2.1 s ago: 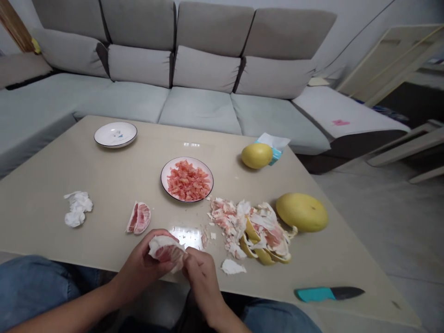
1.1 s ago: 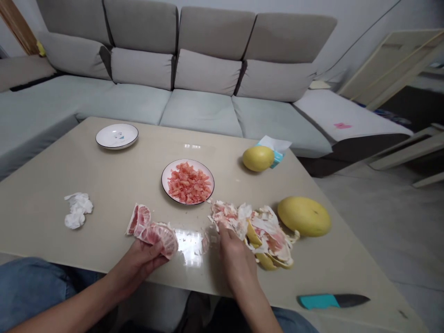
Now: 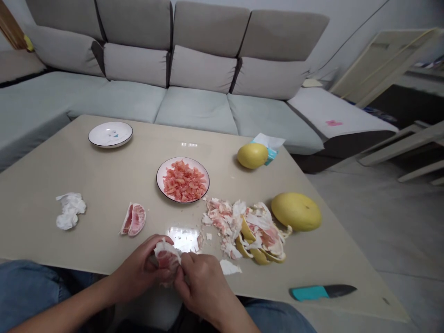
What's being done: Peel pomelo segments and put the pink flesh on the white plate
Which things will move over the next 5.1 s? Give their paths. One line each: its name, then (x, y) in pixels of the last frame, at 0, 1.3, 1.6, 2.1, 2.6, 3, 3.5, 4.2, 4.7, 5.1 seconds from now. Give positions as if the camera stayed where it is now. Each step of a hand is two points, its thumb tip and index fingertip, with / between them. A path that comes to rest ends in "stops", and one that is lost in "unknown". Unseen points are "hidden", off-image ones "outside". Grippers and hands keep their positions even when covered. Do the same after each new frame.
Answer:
pomelo segment with thick white pith: (166, 257) (154, 241) (156, 239) (161, 245) (168, 251) (169, 255) (168, 257) (170, 255) (169, 255) (171, 259)
left hand: (173, 273)/(174, 247) (161, 250)/(161, 226) (159, 244)/(162, 223) (163, 252)/(166, 222) (169, 265)/(174, 239) (166, 262)/(176, 244) (166, 262)/(174, 244) (165, 261)/(174, 243) (163, 259)/(174, 244) (158, 259)/(176, 248)
right hand: (182, 269)/(181, 273) (183, 246)/(182, 264) (184, 249)/(187, 271) (207, 231)/(205, 235) (208, 233)/(201, 229) (177, 258)/(174, 258) (200, 234)/(201, 247) (188, 253)/(192, 263) (184, 261)/(176, 257) (184, 263)/(177, 266)

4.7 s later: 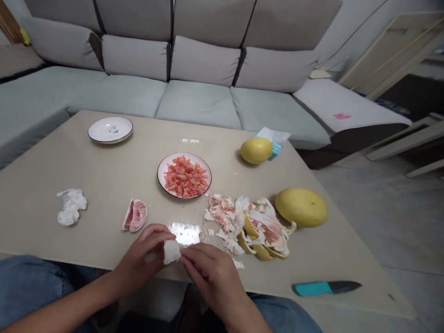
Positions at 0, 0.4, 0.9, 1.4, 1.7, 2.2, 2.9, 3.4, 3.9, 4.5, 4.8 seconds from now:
pomelo segment with thick white pith: (171, 252) (172, 255) (170, 258) (172, 262) (162, 247) (162, 250) (170, 263) (170, 262) (171, 264) (170, 268) (171, 253)
left hand: (164, 255)/(176, 240) (159, 255)/(177, 244) (154, 255)/(175, 245) (160, 257)/(175, 251) (164, 253)/(163, 239) (167, 261)/(165, 239) (164, 261)/(174, 250) (161, 260)/(173, 249) (164, 265)/(174, 254) (162, 266)/(172, 254) (162, 234)/(177, 225)
right hand: (186, 258)/(177, 253) (186, 260)/(178, 262) (184, 261)/(178, 259) (184, 260)/(182, 267) (200, 237)/(201, 244) (213, 229)/(207, 226) (188, 259)/(178, 257) (187, 263)/(176, 258) (190, 261)/(183, 265) (189, 263)/(179, 259) (186, 265)/(176, 254)

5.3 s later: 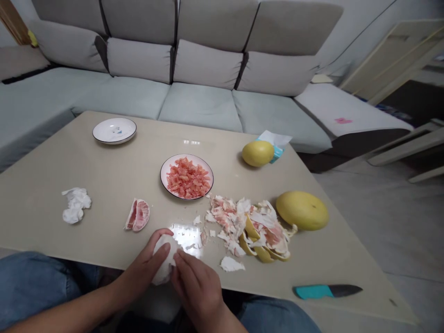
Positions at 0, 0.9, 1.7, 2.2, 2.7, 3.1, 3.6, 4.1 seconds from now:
left hand: (169, 241)/(172, 235) (163, 249)/(173, 234) (164, 258)/(172, 233) (176, 285)/(179, 248) (168, 276)/(181, 247) (172, 285)/(176, 245) (176, 282)/(181, 250) (170, 260)/(176, 237)
right hand: (180, 267)/(172, 257) (203, 234)/(200, 236) (198, 246)/(191, 235) (192, 260)/(184, 260) (210, 241)/(204, 244) (202, 252)/(196, 253) (197, 255)/(191, 261) (203, 246)/(195, 249)

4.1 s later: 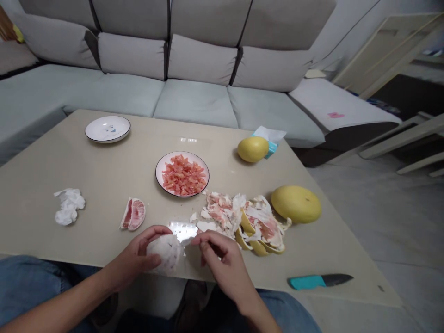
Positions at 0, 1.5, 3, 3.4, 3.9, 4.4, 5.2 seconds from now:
pomelo segment with thick white pith: (164, 252) (160, 243) (164, 246) (165, 239) (161, 240) (167, 250) (171, 253)
left hand: (165, 258)/(171, 234) (165, 250)/(170, 225) (169, 258)/(171, 230) (169, 251)/(171, 229) (172, 256)/(167, 235) (170, 256)/(173, 237) (171, 263)/(175, 244)
right hand: (198, 242)/(190, 246) (215, 225)/(206, 217) (178, 242)/(175, 242) (171, 254)/(171, 233) (178, 252)/(178, 231) (180, 255)/(174, 248) (186, 254)/(179, 255)

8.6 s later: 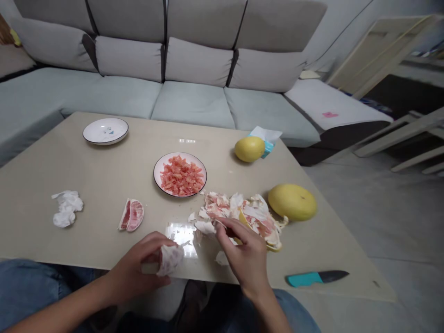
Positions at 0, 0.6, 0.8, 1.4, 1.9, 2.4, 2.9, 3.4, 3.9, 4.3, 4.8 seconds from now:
pomelo segment with thick white pith: (169, 259) (170, 262) (170, 261) (170, 254) (163, 240) (164, 239) (166, 249) (164, 245) (159, 239) (165, 243) (167, 249)
left hand: (166, 278)/(180, 248) (164, 261)/(182, 245) (167, 259)/(182, 248) (167, 266)/(177, 240) (165, 255)/(171, 230) (170, 257)/(169, 228) (171, 258)/(171, 236) (171, 261)/(167, 232) (160, 246)/(163, 226) (173, 260)/(168, 230) (174, 266)/(169, 236)
right hand: (217, 227)/(210, 225) (184, 258)/(172, 250) (182, 259)/(171, 257) (196, 248)/(188, 248) (203, 235)/(206, 252) (189, 243)/(182, 241) (182, 252)/(178, 259) (185, 250)/(185, 252) (213, 233)/(209, 238) (181, 252)/(175, 246) (187, 249)/(183, 253)

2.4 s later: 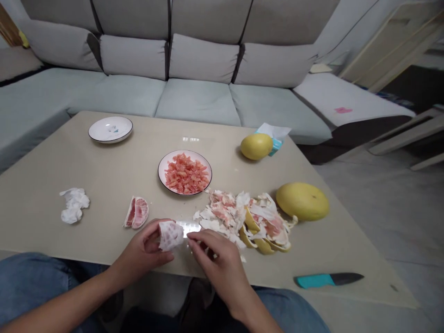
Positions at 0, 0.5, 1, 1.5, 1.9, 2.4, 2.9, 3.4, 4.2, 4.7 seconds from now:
pomelo segment with thick white pith: (169, 236) (171, 245) (169, 242) (164, 236) (170, 240) (172, 246) (170, 248) (170, 250) (169, 249) (168, 245)
left hand: (175, 254)/(174, 225) (176, 255)/(176, 234) (176, 258)/(172, 229) (165, 242)/(168, 223) (178, 257)/(173, 227) (179, 263)/(174, 233) (179, 262)/(173, 235) (178, 265)/(174, 237) (174, 261)/(174, 243) (174, 258)/(167, 236)
right hand: (194, 241)/(187, 238) (187, 249)/(183, 256) (190, 248)/(190, 249) (218, 231)/(214, 235) (187, 250)/(180, 243) (193, 247)/(189, 251) (192, 248)/(182, 246) (193, 249)/(184, 247) (192, 248)/(183, 244) (195, 239)/(189, 242)

